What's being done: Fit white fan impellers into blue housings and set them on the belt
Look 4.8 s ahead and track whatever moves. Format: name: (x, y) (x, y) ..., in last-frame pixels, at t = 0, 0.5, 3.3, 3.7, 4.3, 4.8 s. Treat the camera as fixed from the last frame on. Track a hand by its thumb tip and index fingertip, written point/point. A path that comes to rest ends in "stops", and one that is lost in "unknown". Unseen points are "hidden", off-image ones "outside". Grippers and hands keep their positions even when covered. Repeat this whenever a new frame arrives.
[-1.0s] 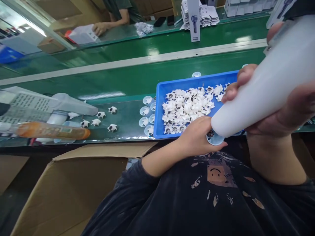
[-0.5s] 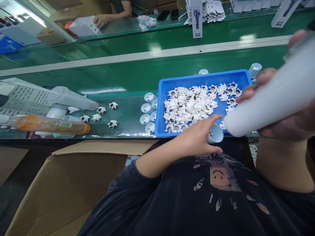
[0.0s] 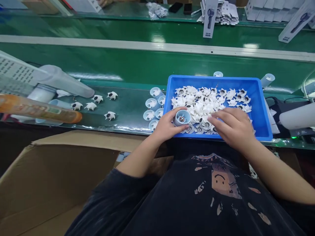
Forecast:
white cylindrical dispenser tool: (300, 117) (300, 117) (300, 117) (309, 123) outside outside
light blue fan housing: (182, 119) (178, 125) (207, 73) stops
light blue fan housing: hidden hidden hidden (45, 155) (228, 130) (237, 146)
left hand: (188, 126)/(186, 112) (182, 134)/(180, 118) unknown

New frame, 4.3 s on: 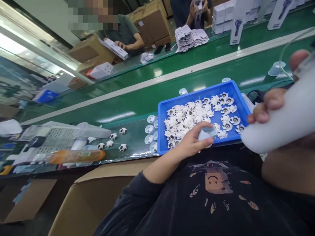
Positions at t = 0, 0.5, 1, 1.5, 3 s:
white cylindrical dispenser tool: (283, 115) (268, 103) (269, 108) (263, 106) (263, 106)
light blue fan housing: (208, 134) (218, 147) (210, 141) (172, 128) (179, 118)
left hand: (212, 143)/(210, 127) (234, 159)/(226, 140) (218, 151)/(212, 123) (181, 134)/(173, 121) (185, 123)/(177, 109)

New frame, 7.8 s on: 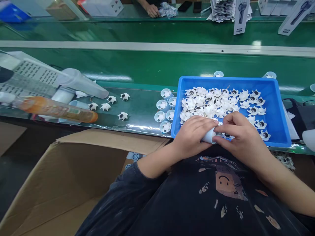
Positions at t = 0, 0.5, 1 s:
light blue fan housing: (209, 136) (180, 85) (174, 67)
white fan impeller: (203, 108) (182, 85) (174, 66)
left hand: (217, 138)/(220, 124) (190, 96)/(182, 77) (176, 74)/(172, 59)
right hand: (215, 132)/(214, 132) (232, 136)/(226, 135) (242, 150)/(235, 144)

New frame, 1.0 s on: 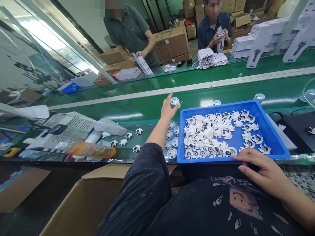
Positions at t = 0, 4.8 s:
light blue fan housing: (175, 103) (210, 109)
left hand: (177, 107)/(173, 98) (243, 178)/(239, 150)
right hand: (240, 164)/(232, 159) outside/(311, 112)

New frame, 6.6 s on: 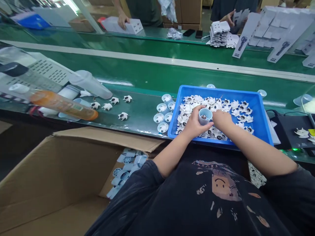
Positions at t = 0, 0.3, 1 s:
light blue fan housing: (205, 116) (207, 127) (218, 125)
white fan impeller: hidden (226, 118) (219, 125)
left hand: (211, 123)/(204, 108) (211, 134)/(213, 119) (222, 129)/(221, 115)
right hand: (213, 120)/(214, 117) (224, 118)/(221, 115) (228, 133)/(219, 133)

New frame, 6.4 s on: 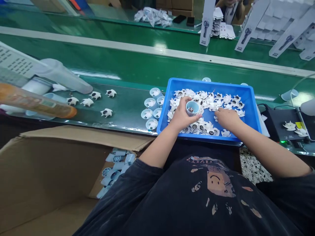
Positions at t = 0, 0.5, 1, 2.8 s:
light blue fan housing: (192, 108) (194, 115) (206, 130) (185, 76)
white fan impeller: hidden (212, 114) hidden (185, 76)
left hand: (199, 115)/(191, 100) (202, 122)/(201, 107) (217, 133)/(220, 122) unknown
right hand: (219, 117)/(217, 116) (215, 118)/(212, 114) (212, 129)/(210, 127) unknown

